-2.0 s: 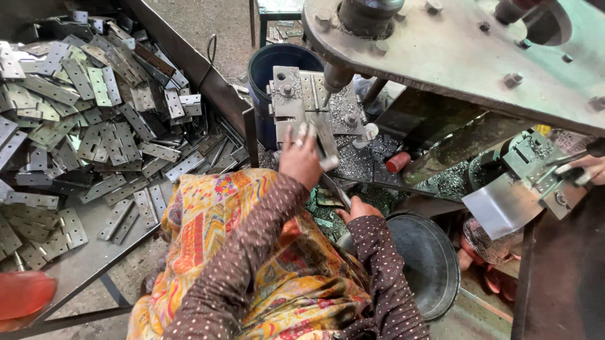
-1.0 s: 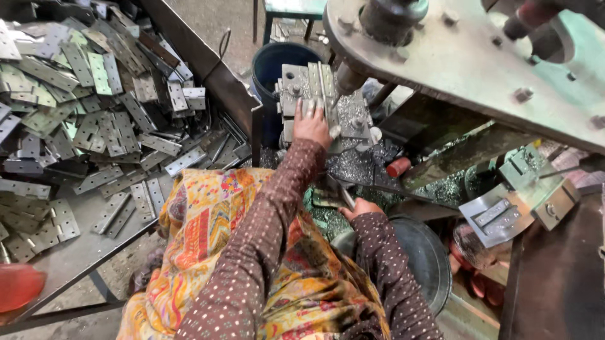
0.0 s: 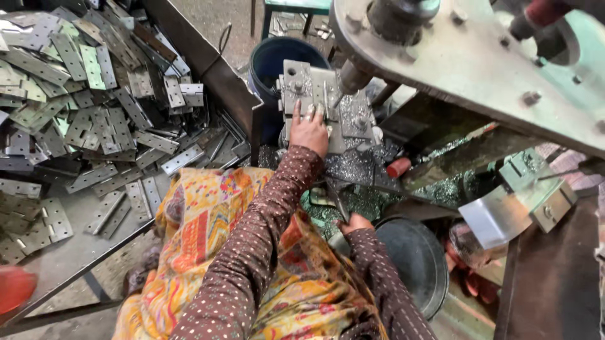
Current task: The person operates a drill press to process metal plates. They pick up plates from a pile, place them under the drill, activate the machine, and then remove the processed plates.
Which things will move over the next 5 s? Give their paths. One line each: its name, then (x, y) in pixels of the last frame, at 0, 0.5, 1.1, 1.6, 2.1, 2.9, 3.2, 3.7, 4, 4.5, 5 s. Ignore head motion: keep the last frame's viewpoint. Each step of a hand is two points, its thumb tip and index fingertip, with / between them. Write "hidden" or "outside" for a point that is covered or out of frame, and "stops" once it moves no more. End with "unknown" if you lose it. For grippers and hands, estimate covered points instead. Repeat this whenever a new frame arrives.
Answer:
metal lever handle: (337, 203) (341, 204) (344, 191) (346, 194) (344, 194) (338, 206) (347, 194) (347, 194) (337, 202) (340, 205) (344, 187)
steel hinge plate: (324, 97) (328, 87) (331, 129) (320, 123) (325, 117) (324, 106) (325, 101) (326, 97) (324, 92) (317, 87) (323, 85)
left hand: (326, 128)/(321, 128) (328, 117)/(320, 124) (340, 146)/(336, 138) (313, 133)/(317, 111) (339, 138)/(325, 119) (332, 130)/(323, 121) (326, 127)/(320, 128) (328, 125)/(318, 124) (326, 126)/(321, 123) (324, 127)/(322, 120) (141, 172)/(129, 167)
right hand: (335, 221)/(350, 220) (334, 221)/(347, 216) (341, 206)/(358, 205) (340, 206)/(357, 204) (342, 209)/(360, 212) (334, 217)/(348, 214) (345, 212)/(357, 212) (341, 210)/(356, 211) (333, 221)/(345, 216) (337, 218)/(351, 214) (346, 206)/(363, 207)

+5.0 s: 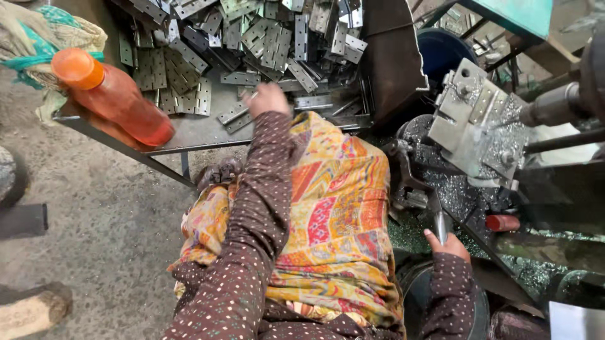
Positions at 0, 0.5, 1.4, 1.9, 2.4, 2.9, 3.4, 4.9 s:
metal lever handle: (436, 213) (439, 214) (441, 219) (434, 222) (431, 225) (431, 224) (424, 225) (436, 226)
steel hinge plate: (487, 107) (487, 107) (487, 107) (493, 104) (495, 105) (500, 100) (500, 94) hidden
steel hinge plate: (283, 112) (283, 108) (475, 144) (486, 139) (486, 141) (492, 135) (491, 130) (474, 174)
left hand: (281, 95)/(275, 85) (276, 113)/(270, 102) (459, 161)/(461, 136) (469, 155)/(472, 140) (463, 163)/(452, 159) (473, 162)/(454, 157) (465, 155)/(456, 152) (456, 182)/(464, 173)
right hand: (427, 232)/(441, 243) (426, 230)/(439, 242) (427, 231)/(444, 242) (421, 234)/(438, 244) (417, 236)/(429, 244) (417, 235)/(428, 244) (414, 234)/(426, 242) (427, 232)/(442, 242)

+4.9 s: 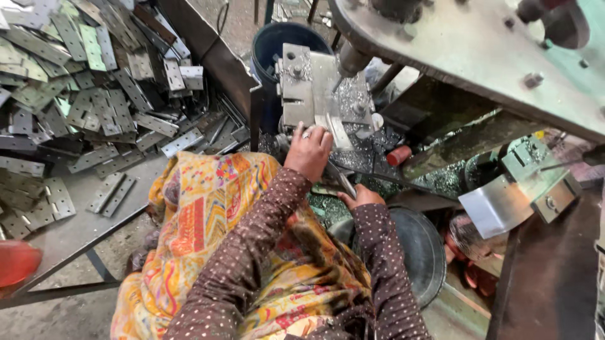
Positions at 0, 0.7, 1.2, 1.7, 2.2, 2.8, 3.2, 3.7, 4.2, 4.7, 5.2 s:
metal lever handle: (345, 184) (345, 184) (343, 189) (348, 186) (350, 181) (345, 185) (344, 188) (346, 172) (349, 174) (351, 173) (341, 178)
steel hinge plate: (329, 132) (305, 112) (330, 101) (330, 92) (329, 81) (327, 69) stops
steel hinge plate: (112, 195) (112, 195) (112, 195) (112, 195) (112, 195) (112, 195) (112, 195) (118, 190) (130, 190) stops
left hand: (327, 144)/(328, 134) (316, 129)/(298, 107) (334, 118)/(325, 110) (334, 118)/(328, 117) (329, 116)/(324, 115) (330, 107)/(322, 109) (294, 124)/(286, 117) (116, 191)/(109, 186) (122, 188)/(99, 164) (131, 172)/(132, 165) (138, 143)/(131, 138)

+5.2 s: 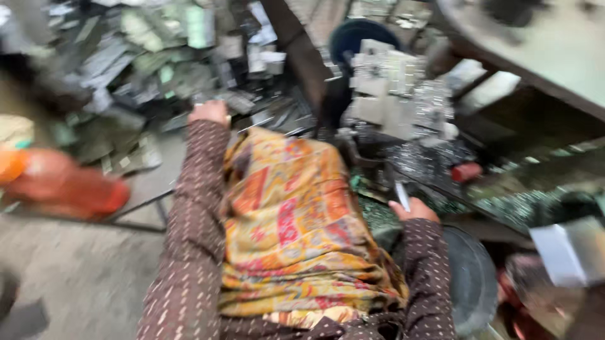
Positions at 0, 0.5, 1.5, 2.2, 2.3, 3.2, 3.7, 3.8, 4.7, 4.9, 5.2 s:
steel hinge plate: (404, 74) (404, 74) (404, 74) (404, 74) (404, 74) (404, 74) (413, 67) (413, 67) (412, 70) (414, 64) (413, 64)
steel hinge plate: (205, 151) (204, 149) (191, 169) (345, 78) (343, 84) (405, 120) (408, 104) (409, 104) (408, 106) (409, 99) (410, 101)
left hand: (223, 114)/(218, 108) (189, 140)/(189, 124) (172, 158)/(177, 148) (330, 81)/(325, 64) (327, 87)/(320, 73) (397, 146)/(393, 124) (401, 125)/(396, 125) (401, 125)/(396, 124) (402, 128)/(396, 125) (403, 121)/(397, 125) (403, 129)/(392, 130)
right hand: (391, 204)/(407, 207) (396, 203)/(414, 208) (398, 203)/(416, 208) (397, 204)/(412, 210) (397, 204)/(411, 209) (396, 203)/(414, 210) (394, 203)/(411, 210) (389, 207)/(405, 215) (389, 209)/(402, 213) (390, 211)/(406, 217) (387, 212)/(400, 220)

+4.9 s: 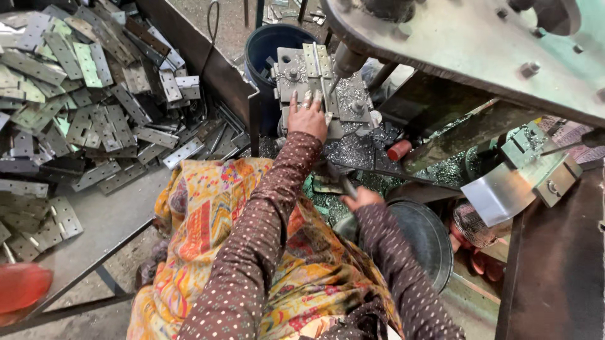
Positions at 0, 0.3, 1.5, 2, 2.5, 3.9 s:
steel hinge plate: (321, 95) (322, 96) (321, 92) (331, 118) (309, 109) (322, 94)
left hand: (322, 117)/(320, 121) (325, 124)/(316, 128) (320, 129)/(318, 128) (337, 120)/(330, 112) (325, 127)/(300, 103) (325, 117)/(318, 112)

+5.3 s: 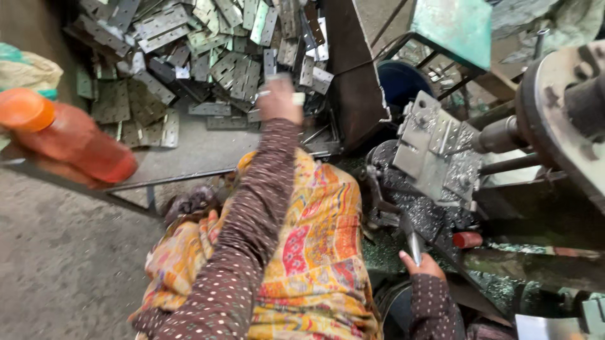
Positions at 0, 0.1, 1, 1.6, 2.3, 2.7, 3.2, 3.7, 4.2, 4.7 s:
metal lever handle: (411, 238) (411, 240) (420, 241) (420, 242) (419, 242) (408, 239) (407, 243) (401, 243) (402, 242) (404, 248)
steel hinge plate: (446, 138) (446, 138) (446, 138) (446, 138) (453, 129) (454, 131) (451, 131) (451, 127) (454, 117) hidden
steel hinge plate: (245, 78) (245, 78) (287, 101) (438, 164) (443, 165) (445, 165) (442, 166) (443, 161) (448, 153) (452, 144)
left hand: (293, 94)/(287, 84) (271, 100)/(253, 79) (286, 107)/(283, 95) (431, 188)/(439, 167) (441, 187)/(441, 174) (448, 187)/(440, 173) (440, 186)/(437, 173) (435, 182)/(431, 175) (433, 182)/(425, 180) (440, 177)/(433, 168)
right hand: (402, 252)/(417, 260) (402, 253)/(416, 259) (411, 255)/(426, 264) (409, 252)/(424, 262) (407, 254)/(421, 262) (398, 253)/(410, 261) (397, 253)/(409, 263) (392, 255)/(403, 263) stops

